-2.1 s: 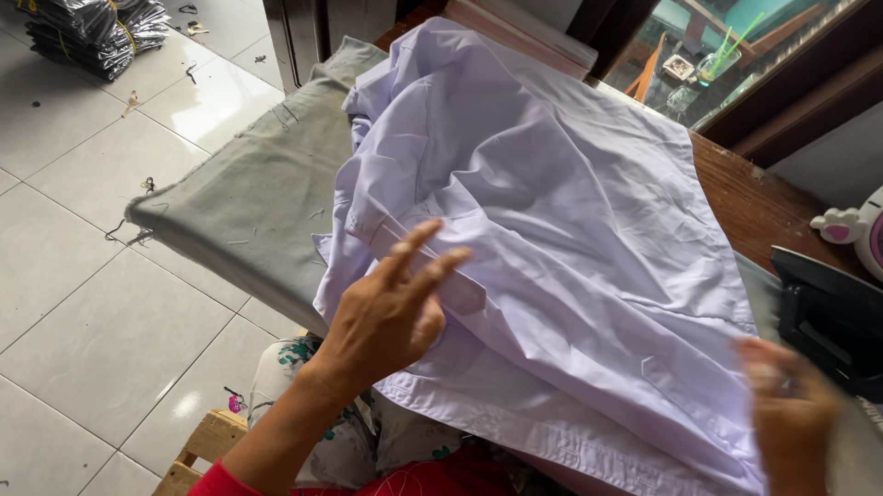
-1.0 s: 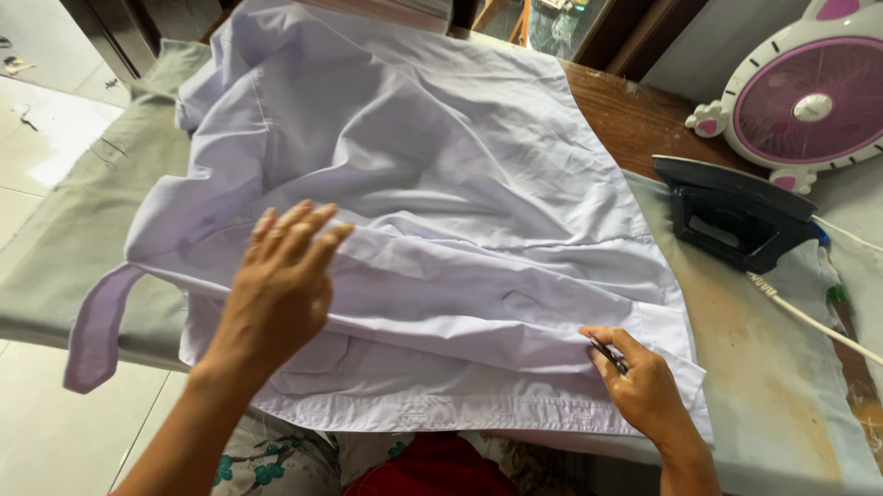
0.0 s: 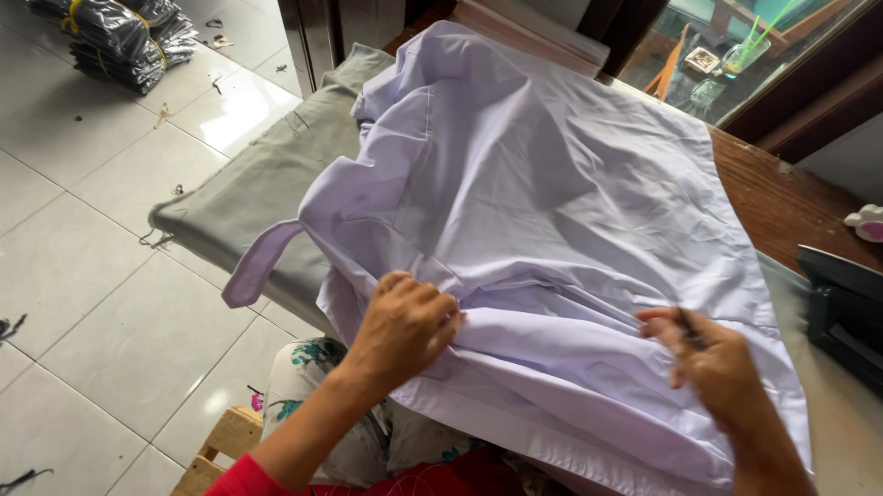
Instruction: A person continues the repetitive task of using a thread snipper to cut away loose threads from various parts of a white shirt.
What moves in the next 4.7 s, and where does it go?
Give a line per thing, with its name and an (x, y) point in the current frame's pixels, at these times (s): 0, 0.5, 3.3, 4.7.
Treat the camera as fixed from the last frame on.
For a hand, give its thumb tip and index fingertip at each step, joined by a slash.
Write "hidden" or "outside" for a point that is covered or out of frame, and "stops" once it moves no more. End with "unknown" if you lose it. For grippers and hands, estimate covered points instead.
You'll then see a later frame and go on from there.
white long-sleeved shirt: (538, 262) (556, 261) hidden (523, 285)
black thread snipper: (688, 329) (476, 273) hidden (720, 341)
left hand: (460, 312)/(446, 318) (445, 342)/(439, 348) (270, 280)/(251, 265) (291, 470)/(226, 456)
right hand: (655, 326)/(640, 321) (470, 282)/(469, 278) unknown

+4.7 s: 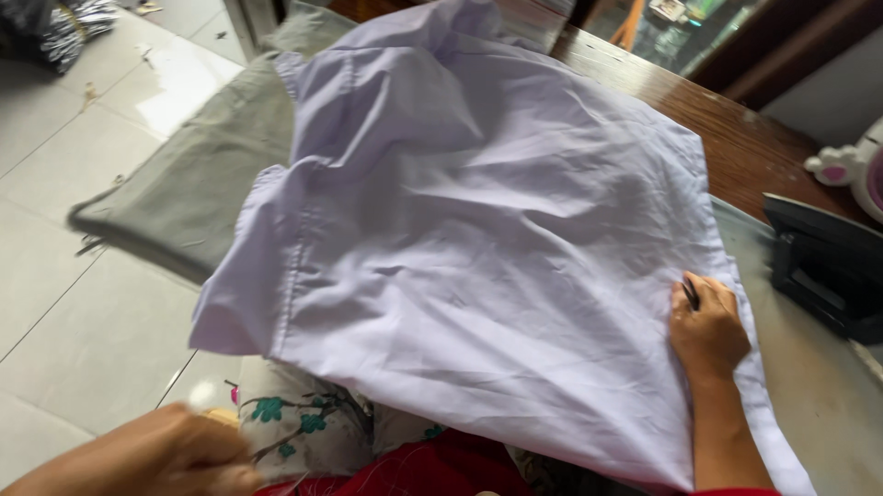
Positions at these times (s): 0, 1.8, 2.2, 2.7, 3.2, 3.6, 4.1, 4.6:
white long-sleeved shirt: (497, 255) (478, 263) (471, 283) (427, 254) (434, 248) (462, 237) (447, 238) (475, 250)
black thread snipper: (691, 295) hidden (474, 190) (359, 116) (505, 193) (415, 216) (466, 275) (451, 254)
left hand: (266, 476)/(190, 472) (220, 304)/(218, 274) (416, 254)/(389, 171) (405, 275)/(356, 197) (323, 224)/(323, 229) (322, 237)/(334, 232) (358, 262)/(358, 233) (344, 271)/(337, 279)
right hand: (681, 289)/(690, 275) (821, 274)/(809, 257) (440, 183)/(428, 161) (337, 113)/(303, 77) (503, 204)/(504, 180) (383, 231)/(380, 232) (413, 304)/(420, 317) (422, 261)/(422, 262)

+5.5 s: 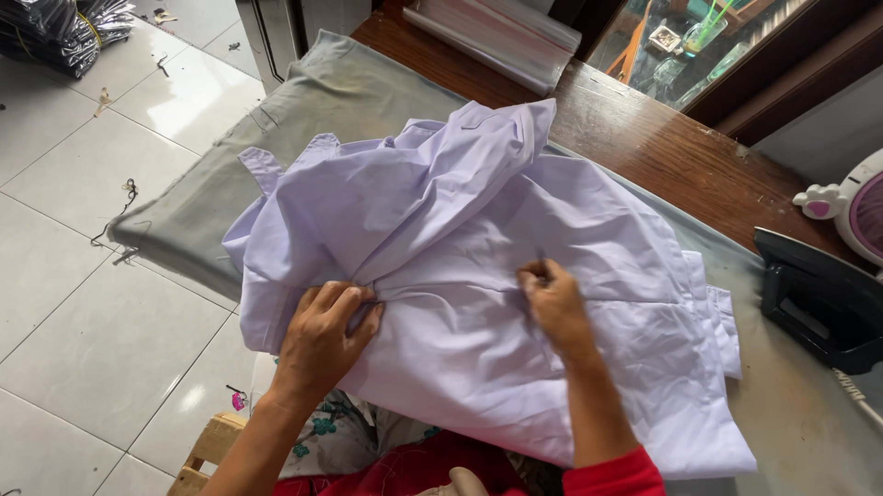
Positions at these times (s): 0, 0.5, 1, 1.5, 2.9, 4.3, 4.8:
white long-sleeved shirt: (490, 289) (477, 272) (476, 266) (473, 270) (476, 270) (519, 281) (519, 281)
black thread snipper: (542, 269) (608, 401) (538, 300) (616, 338) (705, 293) (759, 302) (714, 328)
left hand: (376, 310)/(372, 298) (511, 321)/(528, 296) (505, 302)/(505, 292) (526, 301)/(524, 299) (654, 287)/(652, 286) (587, 346)/(585, 372) (394, 491)/(360, 462)
right hand: (528, 277)/(521, 275) (593, 402)/(584, 433) (538, 307)/(536, 292) (580, 330)/(573, 349) (676, 292)/(671, 294) (745, 294)/(720, 293) (697, 329)/(673, 315)

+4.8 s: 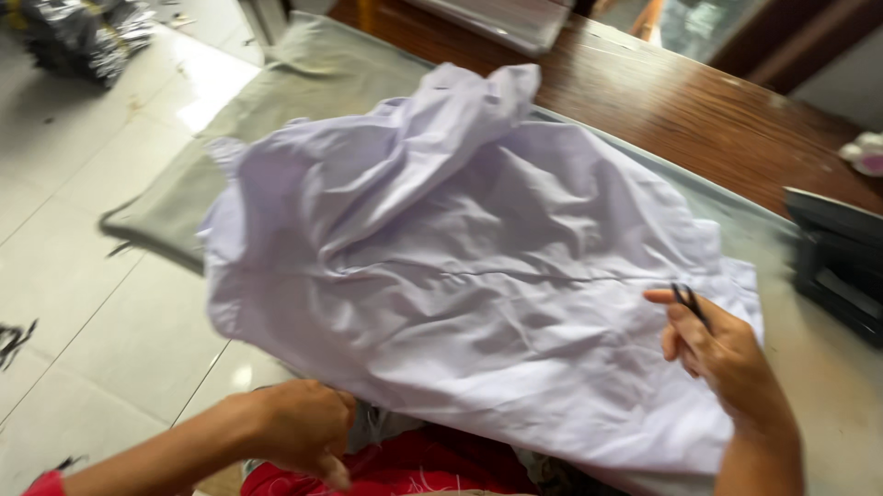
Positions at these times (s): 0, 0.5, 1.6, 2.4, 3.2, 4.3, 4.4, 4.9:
white long-sleeved shirt: (476, 276) (455, 277) (525, 140) (522, 149) (512, 163) (505, 176) (502, 183) (498, 167)
black thread snipper: (691, 307) (647, 204) (748, 133) hidden (678, 330) (630, 347) (629, 343) (483, 402)
left hand: (344, 492)/(312, 463) (246, 246)/(148, 168) (329, 43)/(318, 20) (440, 158)/(466, 132) (318, 182)/(324, 126) (431, 208)/(419, 158) (407, 227)/(392, 170) (352, 158)/(352, 156)
right hand: (672, 309)/(648, 296) (613, 212)/(629, 193) (711, 142)/(720, 148) (660, 293)/(649, 284) (618, 303)/(619, 342) (591, 336)/(593, 334) (586, 338)/(587, 341) (442, 411)/(441, 424)

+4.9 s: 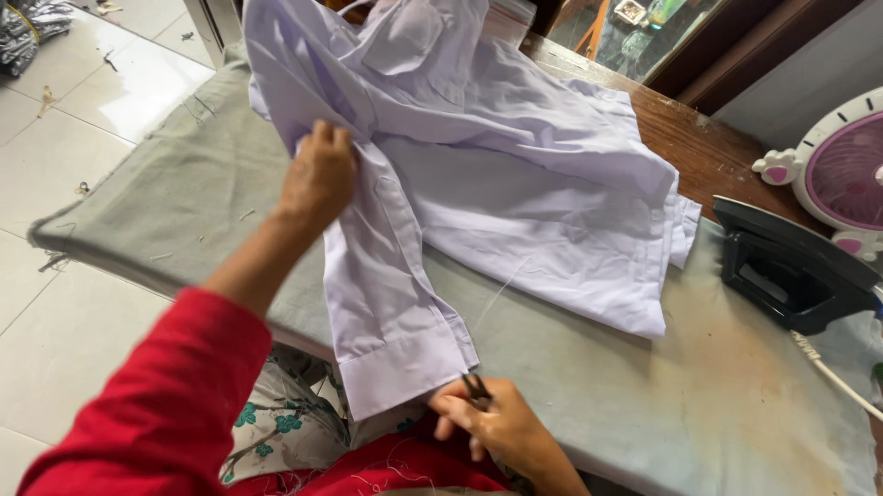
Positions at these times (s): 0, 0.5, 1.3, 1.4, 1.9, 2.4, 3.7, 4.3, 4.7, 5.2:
white long-sleeved shirt: (490, 165) (470, 180) (467, 172) (471, 171) (476, 162) (480, 168) (484, 166) (480, 171) (469, 171) (460, 177)
black thread snipper: (477, 393) (500, 347) (419, 213) (419, 184) (417, 256) (358, 172) (419, 238) (445, 228) (427, 204) (396, 213)
left hand: (343, 151)/(342, 148) (449, 444)/(462, 434) (360, 357)/(379, 354) (346, 326)/(368, 325) (311, 225)/(334, 222) (322, 231)/(339, 234) (366, 217)/(362, 173) (311, 207)/(337, 215) (319, 214)/(342, 240) (332, 218)/(338, 234)
right hand: (438, 403)/(436, 416) (475, 355)/(461, 333) (399, 234)/(406, 237) (400, 199)/(403, 197) (398, 278)/(393, 254) (355, 177)/(334, 155) (395, 259)/(400, 257) (417, 231)/(421, 219) (384, 212)/(387, 211) (373, 229)/(358, 203)

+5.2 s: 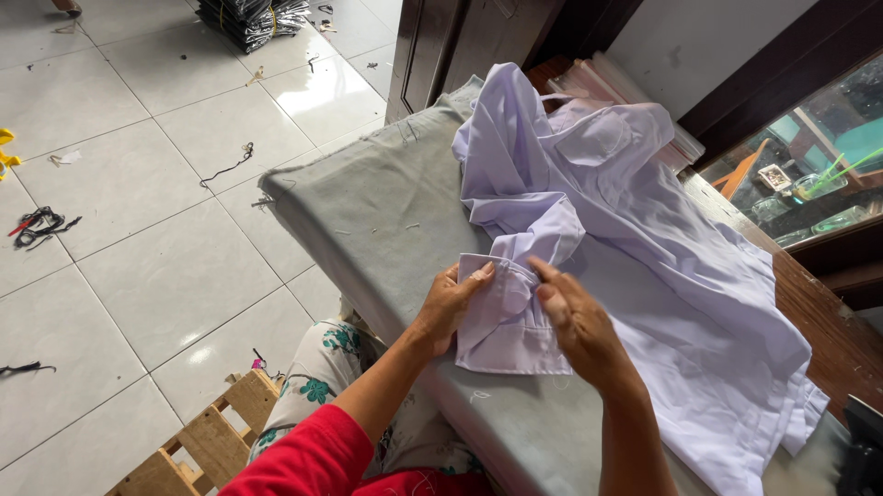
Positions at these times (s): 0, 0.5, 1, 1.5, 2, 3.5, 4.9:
white long-sleeved shirt: (628, 276) (620, 267) (617, 269) (602, 268) (609, 266) (592, 259) (599, 258)
black thread snipper: (552, 281) (523, 277) (537, 285) (543, 297) (528, 283) (520, 285) (536, 282)
left hand: (496, 263)/(492, 278) (505, 270)/(498, 283) (512, 283)/(504, 302) (510, 278)/(504, 298) (502, 274)/(497, 291) (503, 273)/(502, 290) (511, 289)/(506, 306)
right hand: (541, 288)/(525, 260) (525, 287)/(519, 262) (519, 283)/(524, 280) (522, 304)/(523, 292) (524, 298)/(529, 265) (521, 296)/(525, 273) (510, 283)/(516, 272)

